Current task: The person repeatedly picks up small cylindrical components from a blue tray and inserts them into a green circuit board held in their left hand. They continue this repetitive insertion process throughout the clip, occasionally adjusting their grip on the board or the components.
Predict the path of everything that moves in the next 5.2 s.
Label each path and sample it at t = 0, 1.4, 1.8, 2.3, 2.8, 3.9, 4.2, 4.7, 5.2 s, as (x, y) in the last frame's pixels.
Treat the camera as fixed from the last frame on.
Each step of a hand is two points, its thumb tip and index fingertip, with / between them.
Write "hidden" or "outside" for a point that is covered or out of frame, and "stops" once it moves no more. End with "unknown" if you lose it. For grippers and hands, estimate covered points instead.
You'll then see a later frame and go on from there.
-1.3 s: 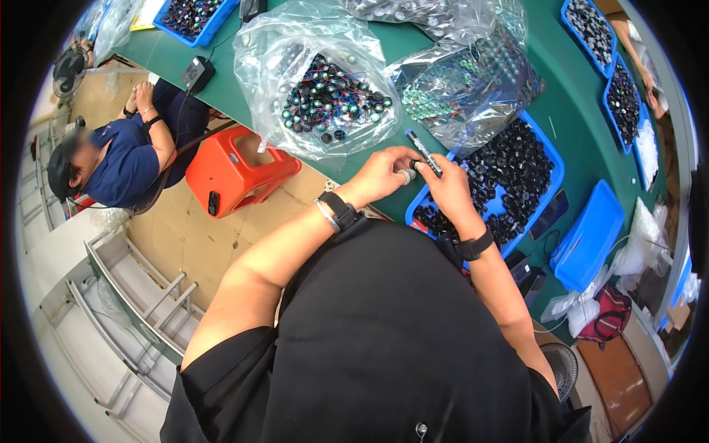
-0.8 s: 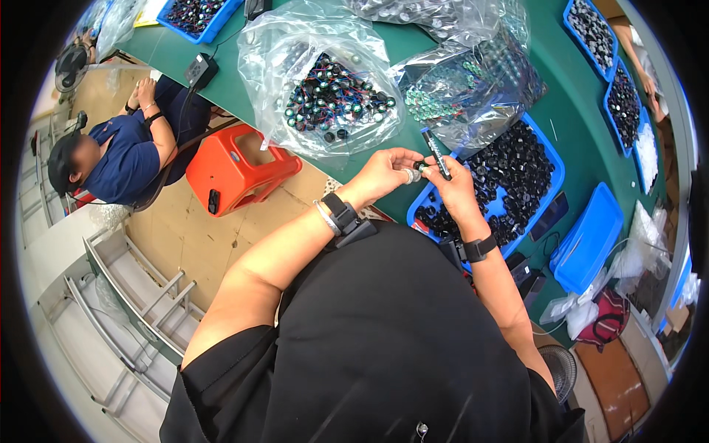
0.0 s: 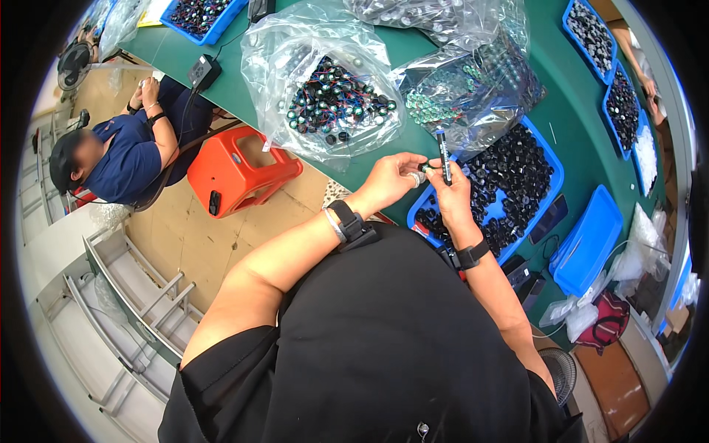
black marker pen: (444, 157) (422, 173) (416, 166) (431, 165) (445, 166) (416, 137) stops
green circuit board panel: hidden hidden hidden hidden hidden hidden hidden (514, 192) (495, 196)
small black round cap: (424, 167) (404, 165) (405, 163) (408, 163) (411, 162) hidden hidden hidden hidden
left hand: (413, 180)/(422, 160) (400, 166)/(406, 155) (400, 165)/(406, 157) (401, 180)/(415, 160) (409, 173)/(411, 157) (396, 172)/(418, 149) (397, 171)/(420, 150) (406, 164)/(418, 144) (451, 188)/(468, 178)
right hand: (430, 171)/(431, 165) (432, 184)/(432, 174) (426, 181)/(425, 179) (422, 175)/(420, 174) (453, 181)/(455, 166) (425, 113)/(421, 100) (444, 116)/(442, 102) (503, 187)/(515, 190) (512, 201)/(508, 192)

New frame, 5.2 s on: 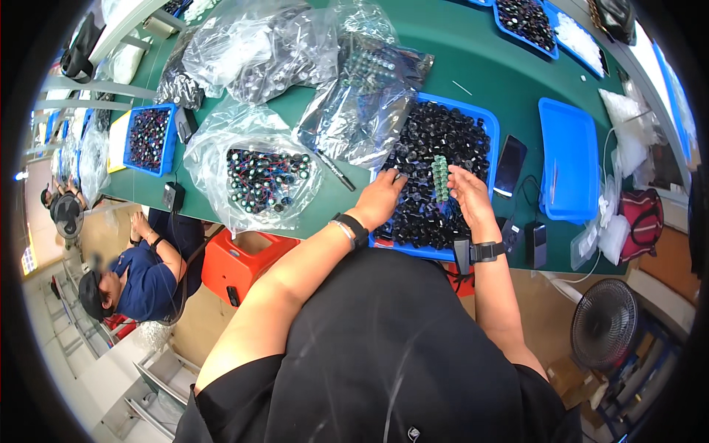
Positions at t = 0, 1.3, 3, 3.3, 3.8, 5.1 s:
small black round cap: hidden hidden (417, 182) (416, 183) (412, 183) (345, 187)
left hand: (394, 196)/(404, 178) (416, 185)/(420, 176) (414, 194)/(415, 175) (417, 196)/(418, 177) (416, 195)/(415, 176) (337, 183)/(341, 181)
right hand: (455, 174)/(450, 168) (428, 184)/(426, 178) (430, 188)/(425, 179) (425, 189)/(421, 181) (421, 188)/(419, 179) (419, 190)/(417, 189)

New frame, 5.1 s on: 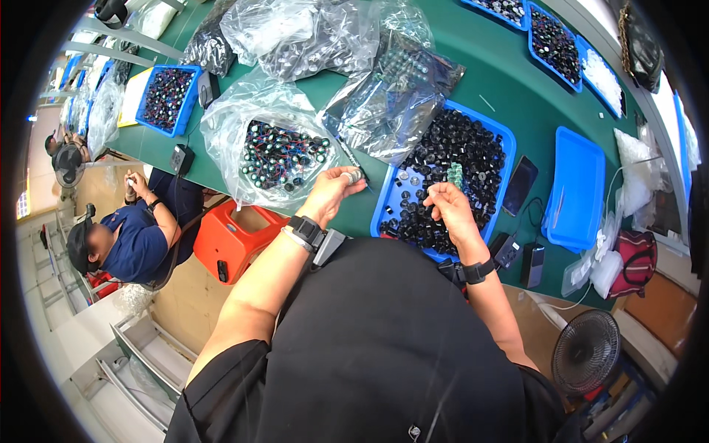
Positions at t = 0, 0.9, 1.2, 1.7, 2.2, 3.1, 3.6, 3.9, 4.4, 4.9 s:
narrow green circuit board strip: hidden hidden hidden (454, 183) (444, 184) (438, 196) (433, 210) (445, 207) (382, 180) (372, 167)
small black round cap: hidden hidden hidden (422, 172) (426, 173) (427, 173) (421, 177) (384, 160) (364, 192) (360, 187)
left hand: (353, 172)/(357, 171) (399, 200)/(407, 190) (402, 199)/(407, 191) (416, 180)/(423, 168) (422, 184)/(428, 165) (426, 180)/(428, 164) (422, 179)/(420, 170) (386, 160)/(388, 159) (362, 193)/(362, 189) (351, 190)/(352, 178)
right hand: (433, 192)/(430, 191) (458, 188)/(466, 187) (457, 189)/(465, 190) (454, 183)/(458, 171) (447, 185)/(443, 178) (438, 186)/(434, 185) (426, 194)/(422, 196) (440, 189)/(435, 192) (375, 184)/(379, 175) (371, 173)/(376, 165)

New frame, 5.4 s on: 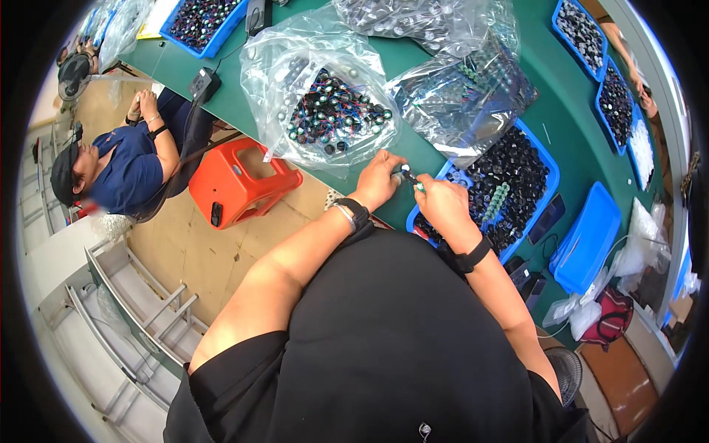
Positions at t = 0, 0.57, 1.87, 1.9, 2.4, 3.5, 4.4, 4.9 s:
black marker pen: (412, 179) (406, 168) (405, 132) stops
narrow green circuit board strip: (420, 187) (413, 172) (455, 174) (456, 174) (456, 187) (492, 225) (492, 215) (493, 213)
small black round cap: (404, 169) (400, 170) (429, 173) (430, 174) (431, 183) hidden hidden hidden
small black round cap: hidden hidden hidden hidden hidden (471, 193) (490, 196) (493, 196)
left hand: (395, 178)/(403, 162) (396, 179)/(404, 163) (423, 185)/(430, 168) (424, 187)/(432, 169) (424, 189)/(432, 172) (468, 198)/(470, 187) (484, 209)/(485, 199) (492, 196)/(490, 192)
right hand: (421, 191)/(425, 186) (422, 176)/(424, 178) (436, 175)/(431, 178) (438, 177)/(434, 181) (437, 188)/(432, 188) (499, 217)/(491, 207) stops

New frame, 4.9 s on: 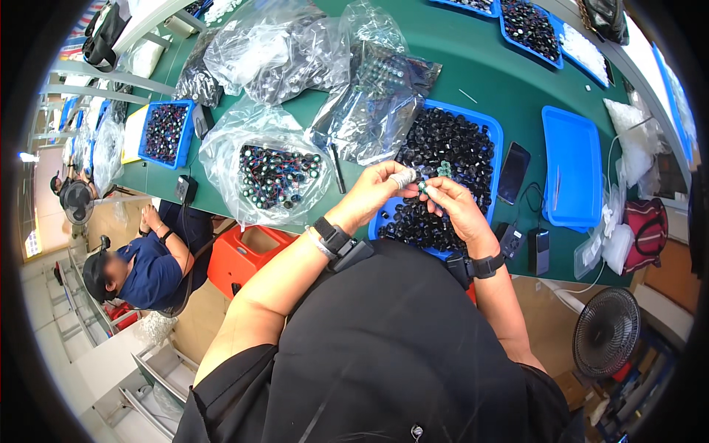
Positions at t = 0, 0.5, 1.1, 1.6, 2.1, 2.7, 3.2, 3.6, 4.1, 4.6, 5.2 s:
black marker pen: (337, 167) (337, 167) (337, 167) (337, 167) (337, 167) (337, 167) (337, 168) (354, 166) (359, 201) (352, 199) (363, 187)
narrow green circuit board strip: (427, 193) (430, 187) (423, 184) (419, 189) (416, 193) (425, 196) (343, 173) (362, 174) (367, 208) (355, 202) (372, 193)
small black round cap: (414, 177) (417, 174) (417, 177) (416, 182) (382, 162) (349, 196) (354, 209) (354, 201) stops
left hand: (412, 178)/(411, 176) (413, 186)/(417, 167) (416, 192)/(419, 169) (412, 184)/(412, 174) (377, 164)/(375, 158) (347, 195)/(348, 193) (351, 209)/(350, 202) (349, 208)/(347, 193) stops
right hand: (431, 188)/(422, 188) (434, 185)/(426, 183) (427, 184)/(425, 185) (420, 188)/(418, 190) (417, 192)/(414, 197) (425, 195)/(423, 198) (338, 179)/(351, 174) (356, 177)/(365, 171) (369, 209)/(374, 204) (363, 201)/(365, 201) (362, 192)/(370, 187)

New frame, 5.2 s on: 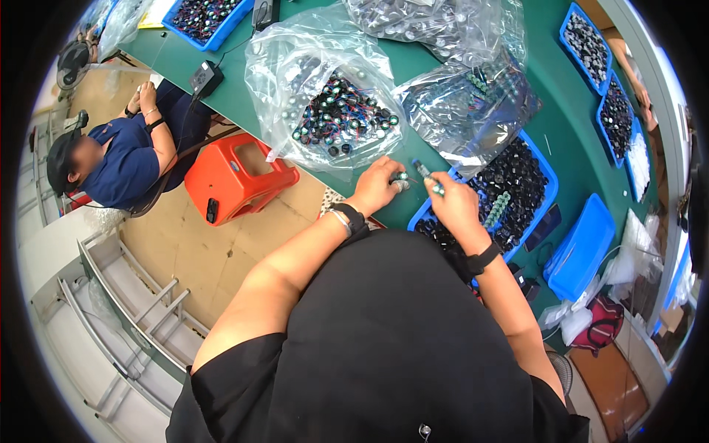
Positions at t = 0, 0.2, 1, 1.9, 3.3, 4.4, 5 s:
black marker pen: (427, 175) (434, 147) (415, 133) stops
narrow green circuit board strip: (436, 188) (444, 156) (463, 185) (492, 225) (489, 207) (479, 206) (473, 210)
small black round cap: (403, 176) (402, 169) (437, 188) hidden hidden hidden hidden
small black round cap: hidden hidden hidden hidden (489, 203) (482, 196) (425, 153)
left hand: (397, 185)/(401, 170) (399, 183)/(402, 164) (429, 198)/(441, 183) (464, 198)/(473, 189) (483, 210)/(490, 195) (475, 200)/(477, 191) (427, 152)/(424, 149)
right hand: (429, 182)/(435, 180) (438, 147)/(443, 139) (440, 183)/(439, 189) (498, 220)/(490, 210) (492, 211)/(490, 210) (479, 207)/(477, 205) (475, 213)/(470, 209)

